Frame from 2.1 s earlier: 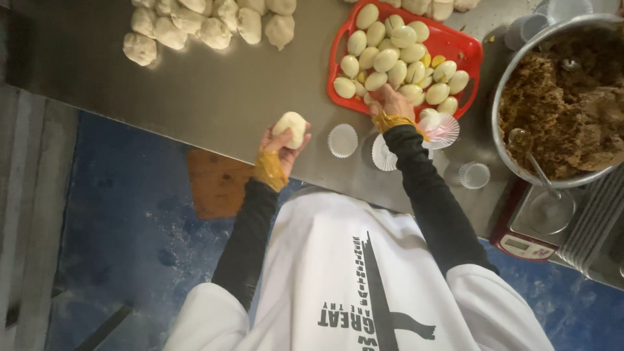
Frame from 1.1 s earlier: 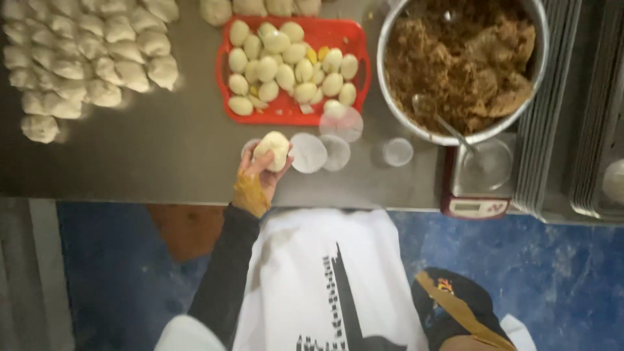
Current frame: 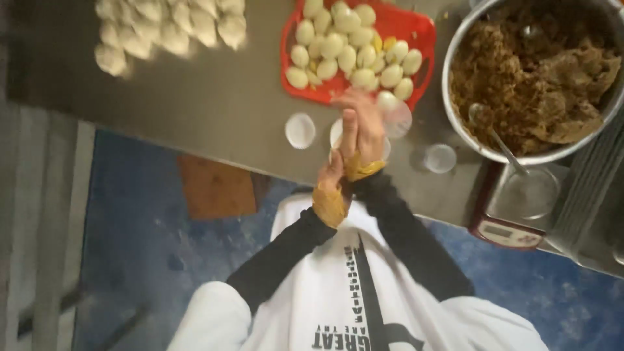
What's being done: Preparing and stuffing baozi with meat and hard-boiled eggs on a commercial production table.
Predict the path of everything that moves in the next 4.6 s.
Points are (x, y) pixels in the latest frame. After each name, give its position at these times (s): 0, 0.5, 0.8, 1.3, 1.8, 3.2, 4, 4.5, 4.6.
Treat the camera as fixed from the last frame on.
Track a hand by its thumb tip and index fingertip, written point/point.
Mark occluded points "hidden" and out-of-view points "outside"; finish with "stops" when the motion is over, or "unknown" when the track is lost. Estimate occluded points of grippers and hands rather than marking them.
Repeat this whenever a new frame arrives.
white dough bun: (337, 143) (299, 129) (306, 138) (291, 146) (319, 146) (349, 162) (367, 166) (397, 161) (401, 163)
white paper liner: (396, 120) (396, 120) (359, 105) (380, 109) (390, 149) hidden (539, 112) stops
left hand: (328, 153)/(345, 139) (304, 132)/(318, 124) (289, 128)/(308, 130) (273, 140)/(283, 136) (309, 141)/(315, 134) (339, 160)/(357, 147) (368, 178)/(373, 141) (388, 163)/(386, 150) (394, 165)/(392, 153)
right hand: (351, 109)/(347, 98) (315, 92)/(324, 77) (364, 99)/(361, 96) (400, 104)/(413, 96) (403, 149)/(412, 147) (361, 118)/(371, 98) (384, 168)/(394, 159) (417, 160)/(426, 149) (412, 164)/(424, 145)

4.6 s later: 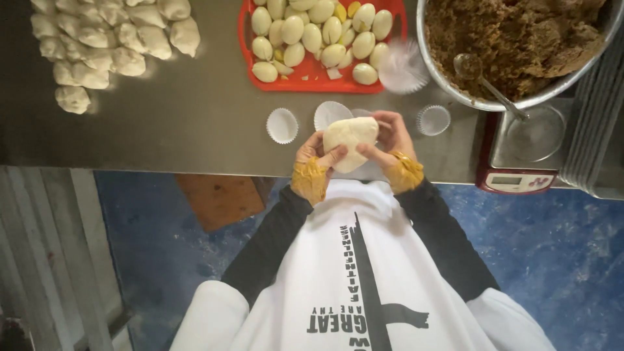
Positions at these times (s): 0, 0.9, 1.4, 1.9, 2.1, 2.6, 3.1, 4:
white dough bun: (350, 143) (312, 144) (263, 148) (291, 129) (294, 135) (335, 124) (365, 120) (375, 127)
white paper liner: (403, 66) (403, 66) (297, 71) (330, 118) stops
metal spoon: (487, 85) (487, 85) (487, 85) (487, 85) (487, 85) (483, 90) (558, 79) (518, 83)
left hand: (343, 147)/(340, 134) (305, 148)/(308, 133) (262, 154)/(260, 138) (291, 137)/(289, 118) (293, 142)/(292, 124) (325, 127)/(331, 115) (357, 120)/(363, 109) (367, 126)/(372, 113)
right hand: (359, 143)/(369, 119) outside (342, 96)/(335, 91) (338, 147)/(332, 132) (395, 120)/(392, 106) (495, 103)/(495, 94) (569, 103)/(567, 86) (520, 102)/(514, 84)

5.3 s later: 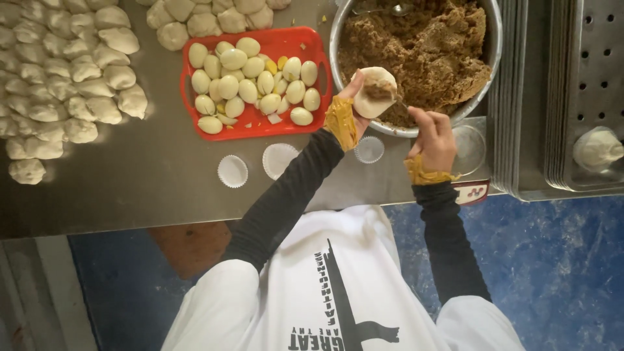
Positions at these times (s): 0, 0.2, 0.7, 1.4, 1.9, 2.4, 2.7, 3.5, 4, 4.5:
white dough bun: (373, 92) (368, 89) (358, 102) (327, 119) (326, 121) (358, 106) (354, 104) (348, 99) (336, 105) (324, 113)
metal spoon: (400, 102) (391, 100) (395, 95) (405, 104) (398, 111) (392, 103) (385, 112) (394, 125) stops
left hand: (358, 75)/(374, 73) (357, 81)/(366, 72) (353, 97)/(356, 85) (325, 119)/(326, 106) (325, 121)/(326, 109) (347, 93)/(359, 88) (351, 99)/(356, 86) (352, 99)/(345, 85) (338, 104)/(333, 91) (326, 113)/(322, 99)
right hand: (424, 128)/(414, 107) (406, 132)/(399, 106) (416, 131)/(411, 105) (426, 126)/(418, 111) (430, 121)/(416, 111) (422, 130)/(411, 114) (407, 134)/(400, 117) (414, 159)/(411, 133) (423, 143)/(414, 126) (424, 130)/(412, 124)

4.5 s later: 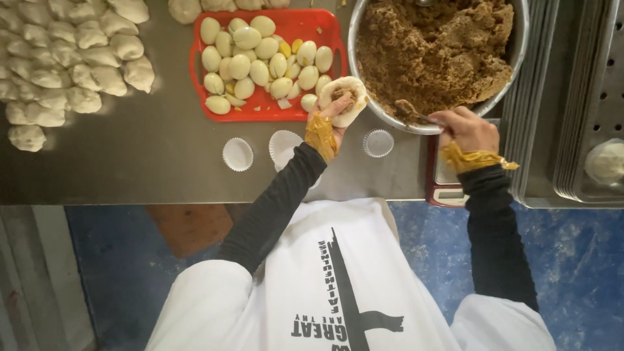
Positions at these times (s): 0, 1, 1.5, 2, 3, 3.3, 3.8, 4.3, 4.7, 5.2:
white dough bun: (343, 100) (361, 96) (298, 143) (250, 175) (237, 152) (234, 165) (232, 174) (235, 162) stops
metal spoon: (419, 115) (392, 106) (397, 114) (380, 125) stops
boiled egg piece with yolk: hidden hidden hidden hidden (234, 138) (227, 164) (233, 173) (236, 162) (245, 162) (238, 163)
small egg white piece: (284, 103) (284, 103) (284, 103) (284, 103) (284, 103) (284, 103) (273, 110) (260, 118) (241, 149) (244, 148)
left hand: (345, 100)/(342, 85) (358, 94)/(362, 76) (292, 145)/(297, 129) (247, 176)/(252, 155) (213, 146)/(238, 131) (222, 162)/(238, 146) (224, 175)/(229, 157) (225, 162)/(232, 145) (233, 162)/(241, 140) (226, 160)/(237, 139)
right hand: (445, 124)/(433, 117) (421, 138)/(414, 114) (400, 134)/(400, 123) (297, 94)/(293, 94) (240, 134)/(237, 123) (240, 169)/(229, 161) (270, 117)/(267, 111) (251, 121)/(252, 116) (243, 159)/(229, 156) (266, 156)/(259, 142)

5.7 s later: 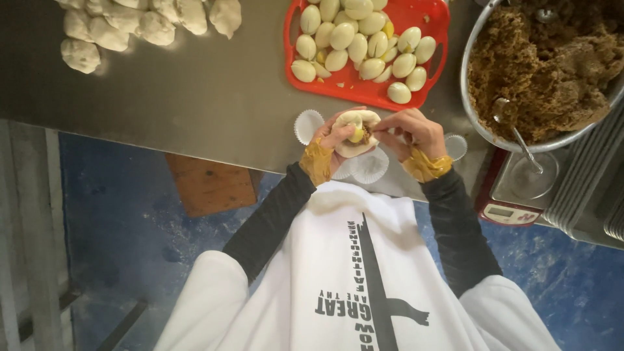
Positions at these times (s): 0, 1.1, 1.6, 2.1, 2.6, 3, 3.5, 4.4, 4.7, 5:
white dough bun: (356, 133) (361, 135) (363, 136) (362, 136) (366, 124) (350, 128) (352, 130) (355, 117) stops
left hand: (349, 127)/(362, 111) (365, 136)/(370, 116) (366, 136)/(373, 120) (365, 142)/(376, 117) (353, 120)/(358, 100) (351, 137)/(349, 103) (353, 132)/(355, 108) (352, 114)/(353, 85) (323, 103)/(355, 98) (335, 96)/(361, 103)
right hand: (374, 137)/(378, 127) (384, 138)/(388, 128) (379, 137)/(387, 125) (374, 139)/(381, 123) (386, 132)/(392, 121) (370, 146)/(376, 137) (367, 139)/(376, 127) (371, 129)/(377, 117) (367, 133)/(372, 123) (362, 133)/(375, 116)

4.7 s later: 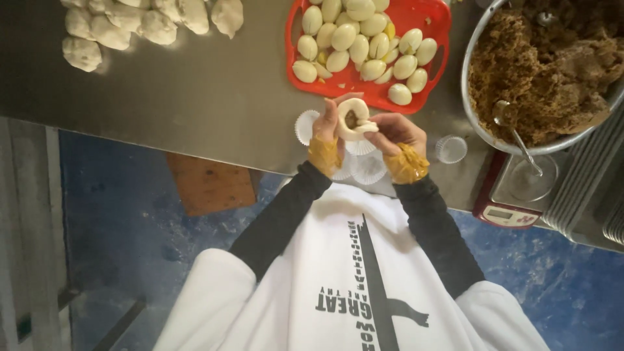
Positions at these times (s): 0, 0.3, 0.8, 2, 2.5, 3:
white dough bun: (355, 119) (359, 119) (359, 123) (365, 126) (354, 146) (345, 164)
left hand: (324, 102)/(356, 97) (337, 95)/(363, 102) (350, 91)/(364, 109) (353, 89)/(380, 112) (328, 115)/(368, 130) (263, 131)/(277, 133)
right hand: (368, 132)/(373, 122) (363, 132)/(376, 115) (361, 137)/(368, 123) (367, 131)/(377, 124) (357, 160)/(362, 131) (349, 183)/(345, 161)

